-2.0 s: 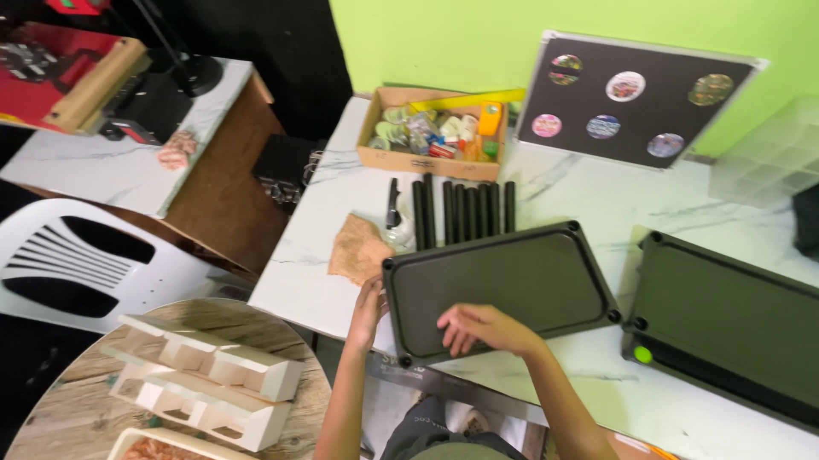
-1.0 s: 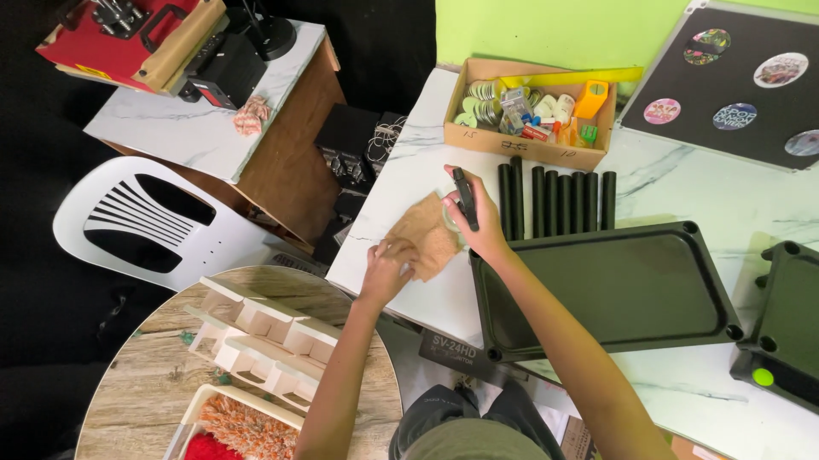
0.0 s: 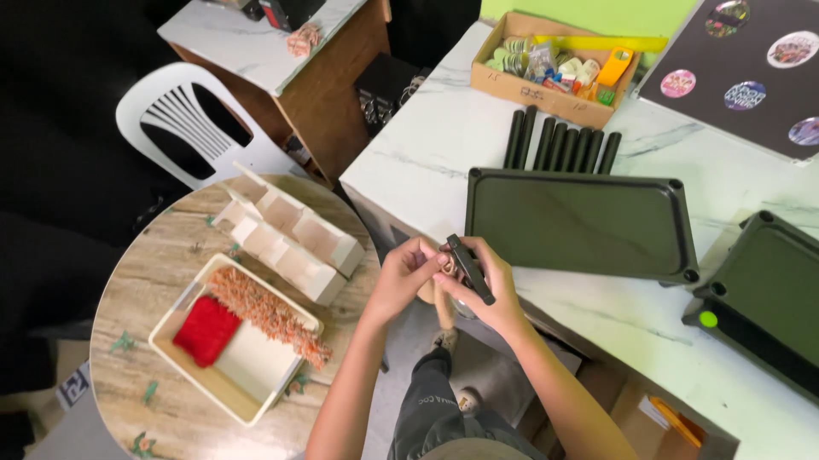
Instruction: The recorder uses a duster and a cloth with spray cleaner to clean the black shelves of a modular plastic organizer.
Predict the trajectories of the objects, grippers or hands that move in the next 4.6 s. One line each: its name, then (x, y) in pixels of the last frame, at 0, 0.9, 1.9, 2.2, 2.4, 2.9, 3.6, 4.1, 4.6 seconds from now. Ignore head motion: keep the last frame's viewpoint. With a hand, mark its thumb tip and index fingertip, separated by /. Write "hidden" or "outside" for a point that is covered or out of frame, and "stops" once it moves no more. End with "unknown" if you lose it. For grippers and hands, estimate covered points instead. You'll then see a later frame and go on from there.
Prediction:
clear spray bottle with black trigger: (468, 281) (486, 368) (513, 403) (514, 403) (516, 402) (521, 407) (518, 408) (513, 409) (500, 405)
tan cleaning cloth: (440, 284) (450, 352) (440, 324) (444, 325) (450, 336) (460, 333) (458, 332) (443, 318) (444, 307)
left hand: (441, 256)/(435, 263) (439, 328)/(448, 337) (447, 295)/(449, 302) (444, 289)/(445, 297) (453, 295)/(455, 297) (467, 298)/(468, 299) (466, 294)/(462, 290) (440, 278)/(442, 278) (435, 270)/(443, 268)
right hand: (437, 278)/(453, 245) (463, 359)/(463, 334) (499, 386)/(495, 370) (501, 387)/(489, 370) (506, 381)/(499, 371) (509, 384)/(501, 369) (506, 383)/(502, 375) (500, 386)/(491, 374) (485, 393)/(481, 375)

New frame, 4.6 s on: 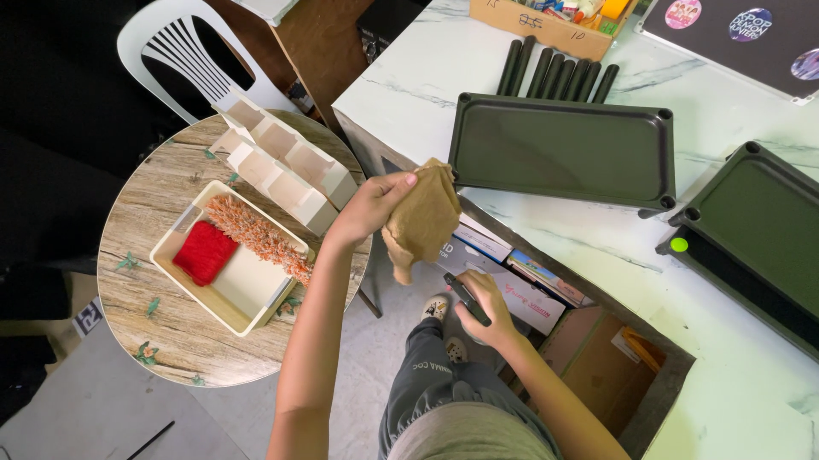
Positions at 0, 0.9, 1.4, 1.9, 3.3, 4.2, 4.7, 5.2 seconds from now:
clear spray bottle with black trigger: (473, 317) (478, 322) (470, 318) (471, 272) (481, 293) (483, 309) (462, 238) (427, 101)
tan cleaning cloth: (422, 220) (420, 224) (430, 222) (436, 200) (423, 218) (406, 217) (396, 161) (366, 46)
left hand: (413, 178)/(424, 183) (416, 179)/(424, 185) (416, 190)/(433, 169) (424, 195)/(431, 176) (406, 170)/(421, 173) (417, 186)/(414, 183) (398, 123)/(394, 116) (365, 21)/(369, 15)
right hand: (459, 303)/(455, 286) (467, 302)/(462, 292) (457, 301)/(452, 292) (457, 254)/(451, 236) (466, 276)/(459, 261) (469, 289)/(465, 279) (452, 215)/(447, 208) (419, 75)/(414, 59)

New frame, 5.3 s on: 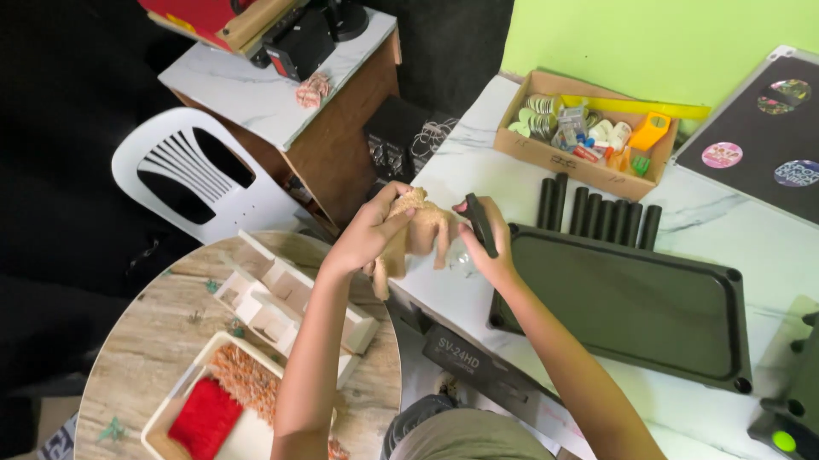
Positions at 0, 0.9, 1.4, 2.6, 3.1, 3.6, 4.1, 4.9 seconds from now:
clear spray bottle with black trigger: (470, 249) (461, 218) stops
tan cleaning cloth: (412, 233) (469, 245) (613, 318) (577, 337) (630, 340) (623, 332) (642, 323) (687, 338)
black plastic shelf tray: (621, 305) (621, 305) (604, 300) (625, 350) (621, 363) (611, 358) (593, 346) (589, 331)
left hand: (412, 209)/(415, 198) (464, 221)/(473, 210) (507, 241)/(507, 227) (476, 305)/(536, 304) (514, 331)/(524, 304) (528, 337)/(519, 309) (490, 323)/(485, 300) (479, 292)/(478, 291)
right hand: (463, 225)/(461, 210) (489, 267)/(500, 218) (549, 332)/(550, 294) (543, 341)/(550, 321) (614, 346)/(628, 324) (543, 304)/(552, 278) (586, 281)/(590, 263) (623, 313)/(634, 289)

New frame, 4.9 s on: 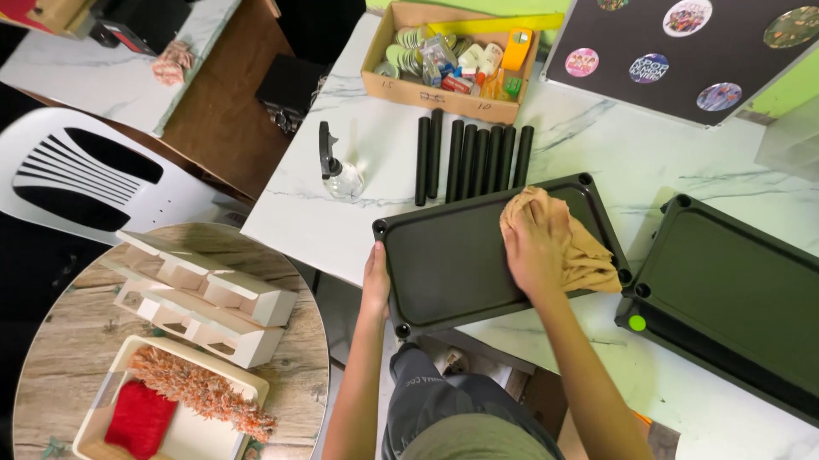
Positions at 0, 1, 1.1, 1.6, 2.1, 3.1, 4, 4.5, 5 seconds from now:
tan cleaning cloth: (563, 243) (467, 276) (474, 275) (469, 268) (551, 263) (463, 222) (474, 225) (594, 231) (557, 266)
black plastic shelf tray: (496, 256) (502, 249) (503, 249) (513, 237) (514, 239) (505, 237) (511, 225) (524, 232) (518, 251)
left hand: (378, 245)/(385, 243) (375, 237)/(396, 233) (379, 238)/(400, 235) (388, 220)/(406, 221) (397, 219)/(402, 219) (389, 224)/(380, 204) (397, 213)/(383, 196) (440, 233)/(419, 198) (509, 211)/(502, 185)
right hand: (507, 233)/(513, 208) (406, 332)/(406, 309) (413, 326)/(416, 315) (401, 324)/(397, 312) (524, 309)/(524, 289) (392, 222)/(394, 197) (402, 233)/(406, 208) (549, 239)/(557, 232) (517, 298)/(512, 289)

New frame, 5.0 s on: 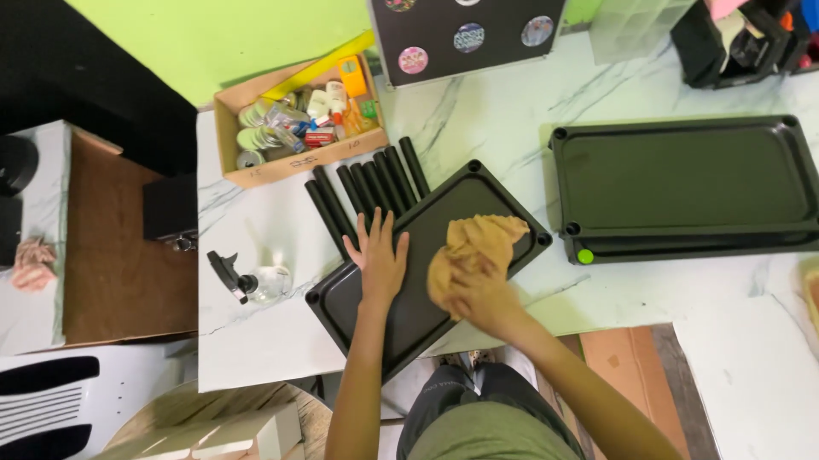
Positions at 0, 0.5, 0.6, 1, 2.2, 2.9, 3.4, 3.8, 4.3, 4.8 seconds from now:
tan cleaning cloth: (473, 256) (545, 200) (538, 199) (483, 178) (490, 202) (441, 316) (556, 191) (541, 253) (444, 283) (521, 224)
black plastic shelf tray: (429, 268) (427, 270) (425, 270) (427, 272) (426, 267) (422, 270) (421, 315) (426, 323) (433, 317) (426, 281)
left hand: (404, 234)/(385, 212) (407, 236)/(394, 221) (407, 235)/(394, 220) (393, 226)/(392, 209) (393, 228)/(395, 213) (396, 228)/(391, 219) (414, 296)/(404, 277) (381, 349)/(369, 330) (366, 300)/(356, 279) (368, 291)/(362, 277)
right hand: (455, 305)/(448, 298) (528, 226)/(531, 217) (525, 217)/(527, 216) (476, 209)/(482, 190) (458, 231)/(466, 197) (449, 299)/(438, 296) (557, 205)/(543, 194) (465, 262)/(465, 222) (369, 342)/(369, 316) (533, 205)/(516, 210)

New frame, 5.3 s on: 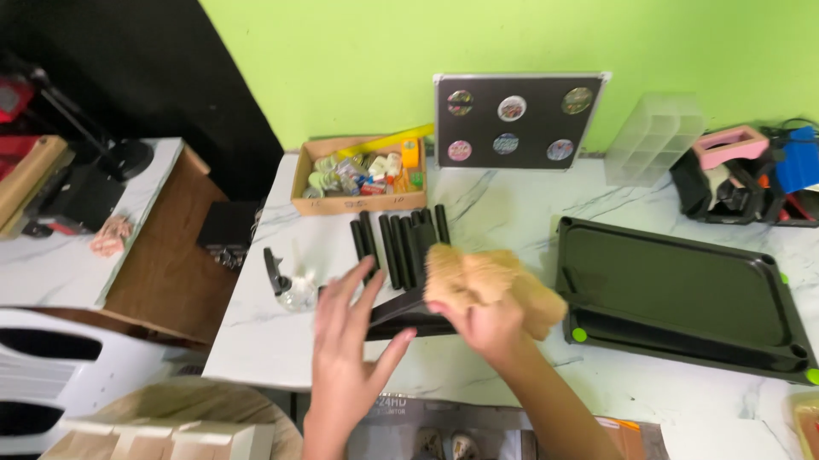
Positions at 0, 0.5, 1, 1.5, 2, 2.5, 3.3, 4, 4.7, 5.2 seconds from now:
tan cleaning cloth: (493, 281) (464, 299) (501, 277) (510, 291) (465, 273) (450, 251) (483, 323) (502, 335) (448, 344) (375, 378)
black plastic shelf tray: (416, 313) (402, 337) (395, 331) (387, 322) (408, 337) (403, 314) (416, 306) (416, 300) (402, 302) (379, 298)
left hand: (409, 327)/(369, 269) (306, 357)/(300, 327) (290, 353)/(265, 324) (401, 320)/(387, 292) (403, 304)/(389, 280) (350, 291)/(344, 283) (352, 300)/(349, 299) (350, 290)/(346, 284) (362, 305)/(342, 264) (361, 310)/(328, 267)
right hand: (434, 303)/(455, 273) (421, 319)/(433, 303) (483, 289)/(486, 270) (503, 293)/(492, 295) (406, 305)/(409, 261) (416, 291)/(439, 271) (471, 324)/(462, 324) (493, 341)/(488, 331) (400, 373)/(417, 333) (386, 381)/(380, 347)

